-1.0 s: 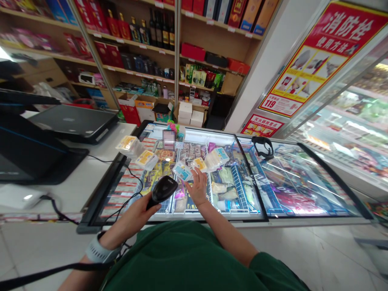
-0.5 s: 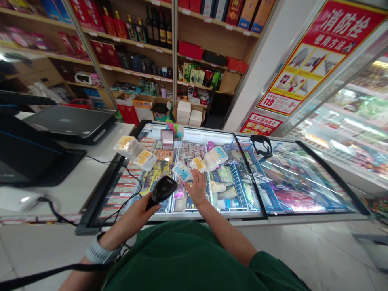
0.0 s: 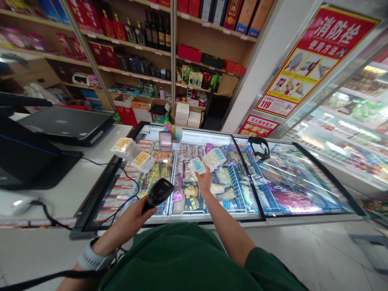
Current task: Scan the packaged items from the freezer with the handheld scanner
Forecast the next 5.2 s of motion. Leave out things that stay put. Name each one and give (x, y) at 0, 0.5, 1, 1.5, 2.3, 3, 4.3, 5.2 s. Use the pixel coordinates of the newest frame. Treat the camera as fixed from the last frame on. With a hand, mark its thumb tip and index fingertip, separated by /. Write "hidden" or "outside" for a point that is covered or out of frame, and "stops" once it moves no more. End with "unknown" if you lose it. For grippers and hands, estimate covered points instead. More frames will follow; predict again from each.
black handheld barcode scanner: (159, 192) (155, 192) (142, 194) (132, 198) (133, 195) (137, 193) (168, 190) (157, 189)
clear packet with yellow label: (142, 160) (142, 160) (142, 160) (142, 160) (141, 161) (162, 171) (185, 173) (199, 165)
left hand: (157, 207)/(158, 202) (154, 205)/(154, 200) (140, 208)/(142, 203) (129, 213)/(131, 204) (130, 208)/(133, 200) (137, 206)/(138, 201) (164, 203)/(166, 194) (153, 200)/(154, 195)
right hand: (197, 172)/(204, 167) (196, 175)/(205, 168) (175, 174)/(174, 163) (152, 159)/(140, 150) (149, 161)/(144, 153) (164, 179)/(169, 168) (184, 181)/(192, 172) (198, 170)/(207, 167)

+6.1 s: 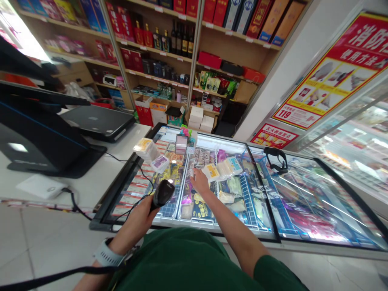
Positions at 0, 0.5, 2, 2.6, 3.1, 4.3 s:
black handheld barcode scanner: (162, 194) (157, 199) (168, 194) (183, 194) (183, 194) (179, 193)
clear packet with purple label: (160, 163) (160, 163) (187, 177) (196, 177) (195, 178) (213, 172)
left hand: (158, 206)/(159, 199) (151, 211)/(153, 201) (166, 208)/(165, 204) (180, 207)/(180, 200) (180, 207)/(179, 200) (176, 206)/(175, 201)
right hand: (193, 177)/(193, 169) (168, 162)/(163, 153) (189, 186)/(197, 176) (197, 186)/(206, 178) (196, 186)/(205, 178) (212, 177)/(223, 175)

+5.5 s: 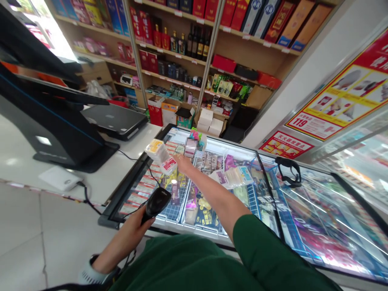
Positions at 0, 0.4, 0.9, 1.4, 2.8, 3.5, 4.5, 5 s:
black handheld barcode scanner: (157, 203) (154, 201) (160, 200) (174, 201) (193, 204) (189, 203) (169, 200) (150, 204)
clear packet with red label: hidden (168, 166) (177, 175) (198, 187) (207, 185) (224, 179) stops
left hand: (155, 216)/(155, 209) (152, 215)/(152, 208) (158, 213)/(158, 206) (173, 216)/(171, 209) (190, 219)/(189, 211) (188, 217)/(185, 209) (167, 214)/(166, 208) (149, 218)/(149, 210)

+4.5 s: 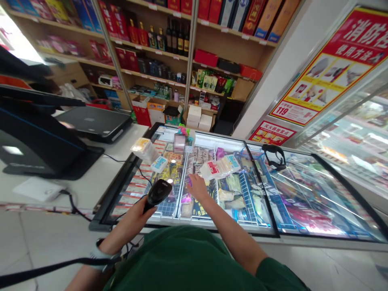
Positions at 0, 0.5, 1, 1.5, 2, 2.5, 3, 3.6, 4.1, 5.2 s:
black handheld barcode scanner: (158, 193) (140, 200) (136, 201) (142, 197) (168, 193) (187, 195) (187, 195) (188, 194) (181, 194) (149, 198)
clear packet with blue label: (159, 164) (159, 164) (157, 165) (164, 172) (187, 174) (199, 175) (199, 175) (199, 174) (214, 167) (213, 168)
left hand: (157, 206)/(156, 201) (139, 212)/(139, 206) (135, 213)/(136, 208) (141, 209)/(141, 204) (167, 207)/(166, 201) (184, 209)/(184, 201) (184, 209)/(184, 199) (185, 208)/(185, 198) (178, 207)/(177, 202) (149, 211)/(149, 205)
right hand: (188, 184)/(189, 175) (171, 166)/(165, 158) (164, 159)/(158, 156) (169, 177)/(171, 166) (189, 183)/(196, 172) (200, 184)/(209, 175) (199, 183)/(210, 174) (199, 182)/(210, 174) (213, 173)/(223, 169) (178, 172)/(174, 163)

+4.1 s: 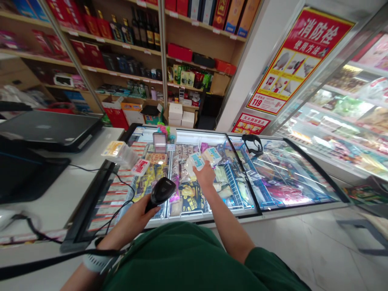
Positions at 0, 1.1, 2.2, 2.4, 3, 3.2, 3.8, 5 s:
black handheld barcode scanner: (162, 192) (127, 202) (114, 205) (121, 201) (152, 196) (157, 196) (160, 196) (163, 194)
clear packet with red label: (141, 167) (141, 167) (149, 175) (157, 179) (175, 174) (177, 174) (178, 173) (185, 168)
left hand: (159, 206)/(158, 201) (127, 216)/(128, 210) (115, 218)/(115, 215) (122, 215)/(122, 212) (152, 211)/(151, 204) (157, 212)/(156, 205) (159, 212)/(158, 205) (161, 209)/(160, 203)
right hand: (195, 167)/(205, 162) (160, 172)/(155, 163) (152, 181)/(154, 169) (160, 185)/(164, 174) (176, 183)/(184, 172) (178, 183)/(186, 172) (179, 182)/(187, 171) (185, 176)/(195, 167)

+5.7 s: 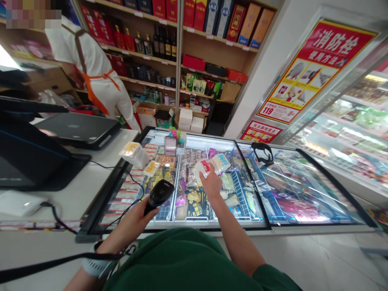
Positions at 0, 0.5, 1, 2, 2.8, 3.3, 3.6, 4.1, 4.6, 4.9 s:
black handheld barcode scanner: (160, 194) (135, 202) (121, 210) (140, 196) (165, 197) (171, 195) (173, 194) (174, 193) (171, 194) (164, 196)
clear packet with yellow label: (152, 168) (152, 168) (149, 169) (166, 180) (185, 178) (187, 178) (187, 178) (187, 178) (198, 170) (205, 166)
left hand: (159, 207)/(158, 204) (136, 214)/(137, 210) (121, 222)/(122, 214) (136, 210)/(139, 201) (163, 212)/(164, 205) (170, 210)/(169, 203) (171, 209)/(171, 203) (173, 208)/(173, 200) (169, 207)/(169, 198) (162, 208)/(164, 199)
right hand: (201, 173)/(210, 165) (171, 179)/(168, 170) (156, 165)/(149, 161) (169, 187)/(171, 177) (184, 185)/(192, 174) (187, 185)/(195, 174) (187, 185)/(196, 174) (188, 184)/(195, 173) (196, 177)/(206, 169) (205, 169)/(213, 167)

